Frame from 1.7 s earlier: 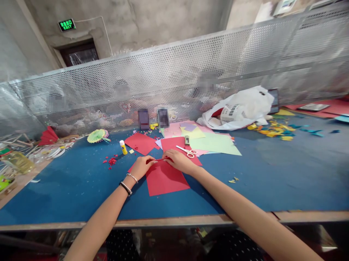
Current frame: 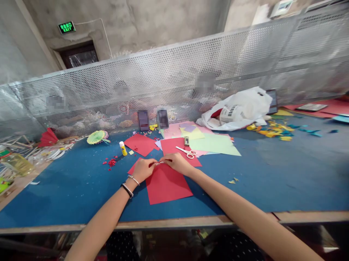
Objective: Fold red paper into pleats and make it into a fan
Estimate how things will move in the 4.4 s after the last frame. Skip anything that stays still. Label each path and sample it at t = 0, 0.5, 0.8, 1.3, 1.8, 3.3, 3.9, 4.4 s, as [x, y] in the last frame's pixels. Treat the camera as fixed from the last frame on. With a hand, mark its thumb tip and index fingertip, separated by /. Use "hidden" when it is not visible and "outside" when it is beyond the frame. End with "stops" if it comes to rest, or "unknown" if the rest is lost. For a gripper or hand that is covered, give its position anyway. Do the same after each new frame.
red paper sheet with pleated edge: [166, 183] [166, 182] [164, 177] [164, 174] [166, 175] [150, 154] [156, 154] [156, 155]
left hand: [156, 164]/[158, 164] [156, 164]/[159, 163] [154, 161]/[156, 161] [150, 157]/[152, 158] [150, 159]/[152, 160] [139, 151]/[139, 151] [157, 165]/[156, 166] [154, 163]/[155, 165]
right hand: [165, 160]/[160, 163] [167, 159]/[163, 162] [168, 157]/[165, 159] [168, 155]/[167, 156] [170, 154]/[167, 156] [172, 148]/[171, 142] [165, 164]/[164, 163] [167, 161]/[167, 163]

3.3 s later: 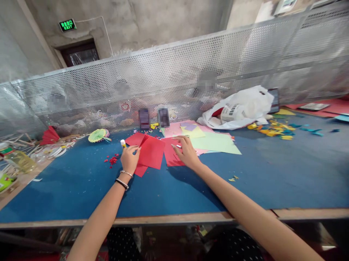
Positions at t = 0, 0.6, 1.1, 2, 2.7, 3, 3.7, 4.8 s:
red paper sheet with pleated edge: [151, 152] [157, 152] [157, 153] [156, 152] [165, 176] [165, 178] [166, 173] [166, 174]
left hand: [140, 148]/[140, 149] [158, 163]/[157, 163] [155, 161]/[155, 163] [156, 162]/[155, 164] [157, 161]/[158, 163] [158, 162]/[159, 164] [152, 160]/[154, 160] [156, 162]/[155, 162]
right hand: [173, 146]/[172, 140] [166, 162]/[164, 161] [168, 159]/[167, 161] [167, 156]/[167, 159] [164, 161]/[162, 162] [163, 162]/[163, 163] [170, 157]/[168, 158] [171, 159]/[167, 163]

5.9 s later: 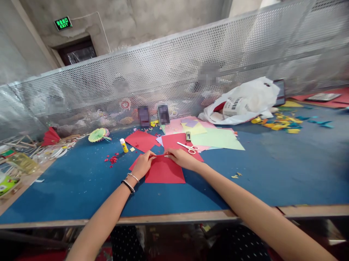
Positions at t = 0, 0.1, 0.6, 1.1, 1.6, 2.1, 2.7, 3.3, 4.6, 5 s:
red paper sheet with pleated edge: [164, 170] [165, 170] [166, 171] [151, 141] [158, 152] [158, 155] [159, 155] [160, 154] [164, 173] [163, 173]
left hand: [153, 157]/[156, 156] [154, 157]/[157, 156] [155, 156]/[158, 157] [140, 148]/[143, 144] [157, 161]/[158, 161] [159, 163]/[159, 164] [157, 161]/[157, 162] [159, 166]/[157, 164] [155, 159]/[156, 162] [155, 160]/[156, 162]
right hand: [168, 155]/[164, 156] [168, 154]/[164, 157] [170, 153]/[163, 156] [167, 148]/[170, 132] [167, 159]/[163, 159] [167, 161]/[168, 163] [171, 158]/[170, 160] [170, 158]/[169, 160] [165, 160]/[164, 160] [166, 160]/[168, 161]

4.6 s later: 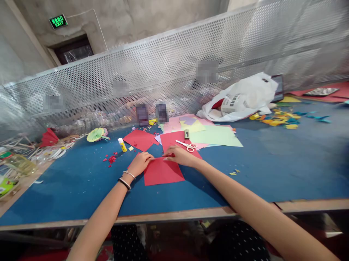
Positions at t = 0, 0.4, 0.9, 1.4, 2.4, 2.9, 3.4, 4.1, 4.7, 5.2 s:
left hand: [153, 158]/[155, 160] [153, 159]/[155, 160] [152, 160]/[154, 160] [150, 162]/[152, 162] [156, 161]/[155, 161] [157, 163]/[157, 160] [154, 159]/[155, 159] [153, 156]/[157, 155] stops
right hand: [163, 159]/[163, 159] [164, 159]/[166, 159] [167, 157]/[167, 158] [172, 157]/[170, 160] [168, 159]/[168, 160] [168, 159]/[167, 160] [166, 158]/[164, 158] [167, 151]/[162, 153] [164, 151]/[163, 154] [162, 153]/[161, 156]

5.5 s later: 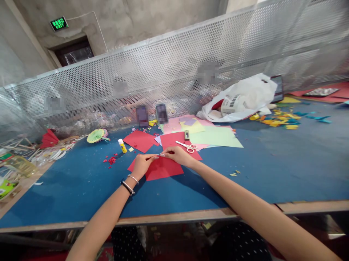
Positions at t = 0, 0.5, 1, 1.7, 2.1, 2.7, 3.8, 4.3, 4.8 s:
red paper sheet with pleated edge: [163, 168] [161, 169] [163, 169] [163, 173] [163, 164] [161, 162] [158, 154] stops
left hand: [157, 157]/[158, 156] [155, 156]/[157, 155] [155, 157]/[157, 156] [157, 160]/[158, 160] [151, 156]/[153, 157] [150, 155]/[152, 154] [156, 160]/[157, 160] stops
right hand: [162, 155]/[161, 156] [162, 157]/[160, 156] [166, 154]/[163, 156] [163, 157]/[159, 159] [169, 150]/[165, 152] [167, 149]/[165, 149] [168, 156]/[166, 158] [168, 153]/[168, 155] [167, 155]/[168, 156]

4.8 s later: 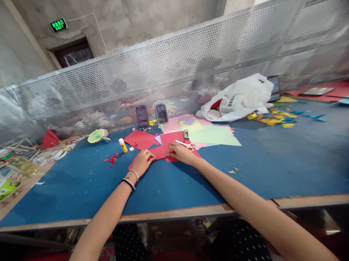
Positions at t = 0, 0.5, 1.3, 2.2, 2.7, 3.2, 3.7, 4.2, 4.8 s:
red paper sheet with pleated edge: [159, 152] [159, 152] [162, 166] [163, 167] [163, 167] [163, 168] [162, 167] [161, 165] [162, 163]
right hand: [168, 154]/[168, 155] [168, 153]/[169, 155] [168, 146]/[167, 154] [170, 158]/[172, 158] [174, 161]/[169, 161] [171, 159]/[169, 162] [170, 160]/[166, 160] [168, 158]/[165, 159] [163, 155]/[159, 156]

